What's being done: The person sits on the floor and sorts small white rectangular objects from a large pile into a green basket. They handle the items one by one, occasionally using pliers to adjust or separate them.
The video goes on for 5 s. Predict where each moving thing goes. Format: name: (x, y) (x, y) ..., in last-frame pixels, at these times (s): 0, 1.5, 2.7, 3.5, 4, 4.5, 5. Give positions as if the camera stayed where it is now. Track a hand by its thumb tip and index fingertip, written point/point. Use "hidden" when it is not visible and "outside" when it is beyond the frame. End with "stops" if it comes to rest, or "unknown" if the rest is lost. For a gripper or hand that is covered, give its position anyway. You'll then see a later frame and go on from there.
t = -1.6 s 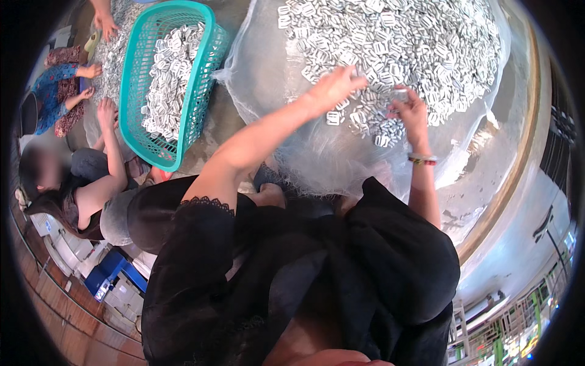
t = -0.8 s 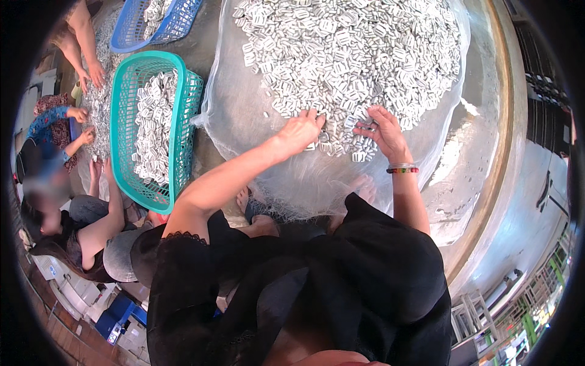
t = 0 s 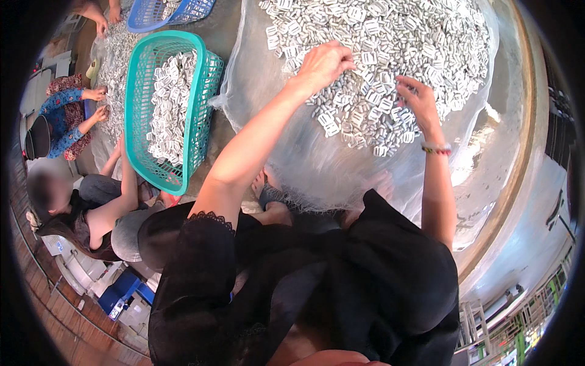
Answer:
left hand: (354, 69)/(349, 60) (344, 92)/(334, 86) (364, 79)/(369, 87) (348, 81)/(359, 74) outside (355, 151)/(387, 131) (402, 102)/(405, 86)
right hand: (398, 90)/(396, 82) (359, 125)/(363, 111) (416, 131)/(414, 113) (400, 105)/(402, 91) (444, 114)/(442, 98) (394, 162)/(420, 124) (413, 107)/(412, 95)

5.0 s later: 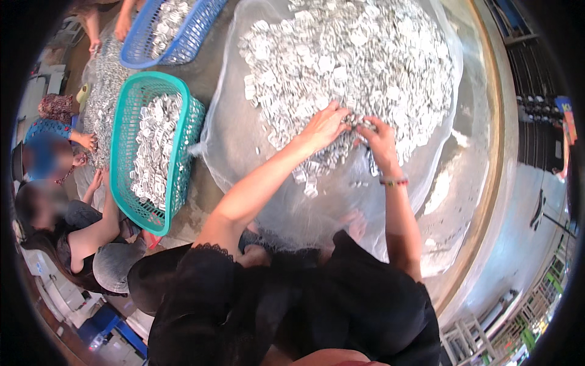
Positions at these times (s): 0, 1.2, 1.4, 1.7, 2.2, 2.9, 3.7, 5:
left hand: (349, 129)/(350, 114) (307, 128)/(313, 121) (317, 121)/(315, 107) (340, 105)/(335, 98) (316, 147)/(306, 147) (314, 116)/(307, 118) (284, 93)/(273, 100) (342, 111)/(334, 99)
right hand: (360, 132)/(359, 121) (332, 136)/(337, 115) (345, 141)/(341, 132) (377, 121)/(381, 101) (346, 141)/(344, 130) (358, 136)/(350, 132) (351, 112)/(342, 93) (380, 131)/(379, 125)

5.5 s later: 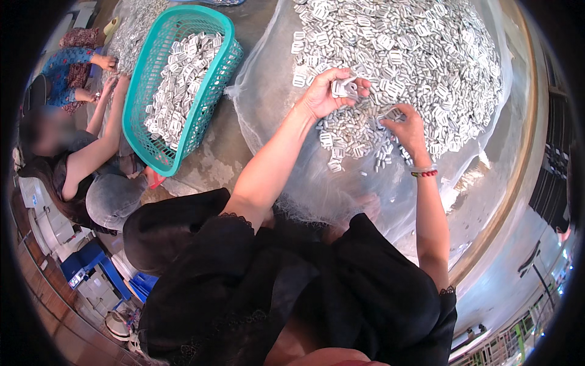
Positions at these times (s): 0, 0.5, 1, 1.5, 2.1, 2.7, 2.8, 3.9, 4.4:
handful of silver buckles: (345, 88) (359, 105) (364, 111) (357, 113) hidden hidden hidden hidden hidden
small stack of silver buckles: (393, 114) (400, 112) (414, 107) (403, 113) hidden hidden hidden hidden hidden
left hand: (351, 76)/(358, 79) (349, 76)/(375, 87) (356, 85)/(377, 93) (360, 93)/(371, 98) (362, 91)/(379, 95) (366, 122)/(373, 94) (361, 132)/(374, 105) (347, 155)/(345, 131) (339, 130)/(334, 114)
right hand: (385, 122)/(394, 109) (411, 110)/(403, 91) (438, 100)/(410, 70) (406, 93)/(401, 85) (376, 121)/(372, 95) (381, 143)/(383, 104) (378, 146)/(378, 109) (375, 132)/(381, 127) (355, 137)/(352, 127)

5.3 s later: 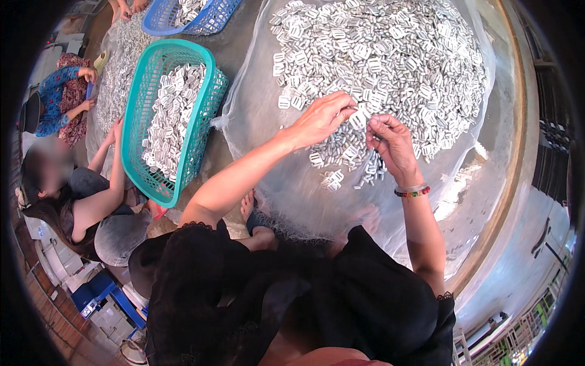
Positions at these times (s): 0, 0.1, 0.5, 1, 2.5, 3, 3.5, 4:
silver slotted buckle: (358, 120) (358, 120) (362, 127) (369, 135) (379, 115) (382, 105) stops
few silver buckles: hidden (378, 136) (379, 138) (381, 141) (391, 140) (392, 137) stops
left hand: (352, 114)/(353, 109) (352, 114)/(352, 109) (352, 114)/(344, 114) (360, 133)/(350, 129) (375, 99)/(379, 116) (377, 106)/(383, 99) (376, 111)/(377, 98) (375, 110)/(383, 100)
right hand: (372, 124)/(370, 121) (377, 121)/(372, 122) (369, 121)/(363, 115) (361, 146)/(362, 138) (386, 123)/(381, 121) (385, 116)/(384, 99) (391, 111)/(387, 96) (386, 116)/(385, 99)

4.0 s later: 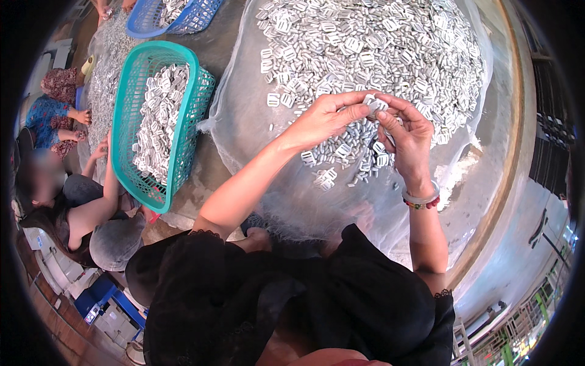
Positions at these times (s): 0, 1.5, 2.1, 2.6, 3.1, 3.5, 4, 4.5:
silver slotted buckle: (376, 105) (395, 109) (392, 135) (392, 138) (389, 147) (403, 141) (403, 137) (397, 146)
few silver buckles: (388, 135) (406, 139) (407, 154) (406, 157) (402, 165) (414, 164) (413, 166) (407, 172)
left hand: (367, 111)/(376, 98) (358, 100)/(370, 115) (381, 129)/(381, 134) (385, 130)/(388, 132) (387, 136)/(386, 136) (390, 141)/(389, 139) (392, 126)/(387, 135) (391, 136)/(385, 143)
right hand: (379, 116)/(378, 97) (396, 120)/(392, 108) (399, 135)/(391, 133) (400, 129)/(392, 128) (402, 135)/(390, 132) (407, 143)/(393, 142) (410, 140)/(403, 141) (405, 150)/(396, 149)

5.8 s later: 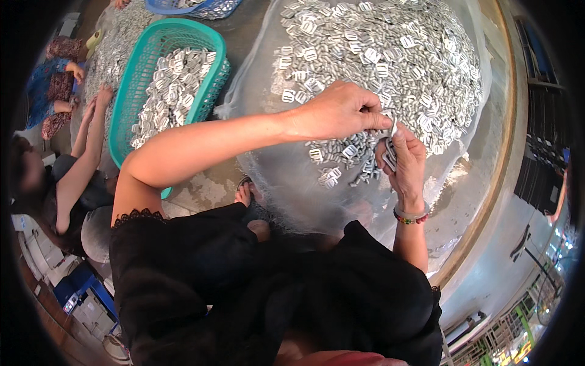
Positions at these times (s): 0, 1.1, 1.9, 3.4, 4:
silver slotted buckle: (393, 127) (373, 148) (372, 134) (359, 161) (362, 162)
few silver buckles: (389, 156) (387, 158) (384, 170) (371, 177) hidden
left hand: (389, 124)/(372, 124) (377, 145)/(345, 148) (364, 131)/(358, 117) (349, 167)/(341, 157) (352, 157)/(352, 138)
right hand: (396, 132)/(383, 121) (370, 159)/(369, 129) (378, 147)/(366, 130) (355, 175)/(354, 143) (373, 151)/(349, 155)

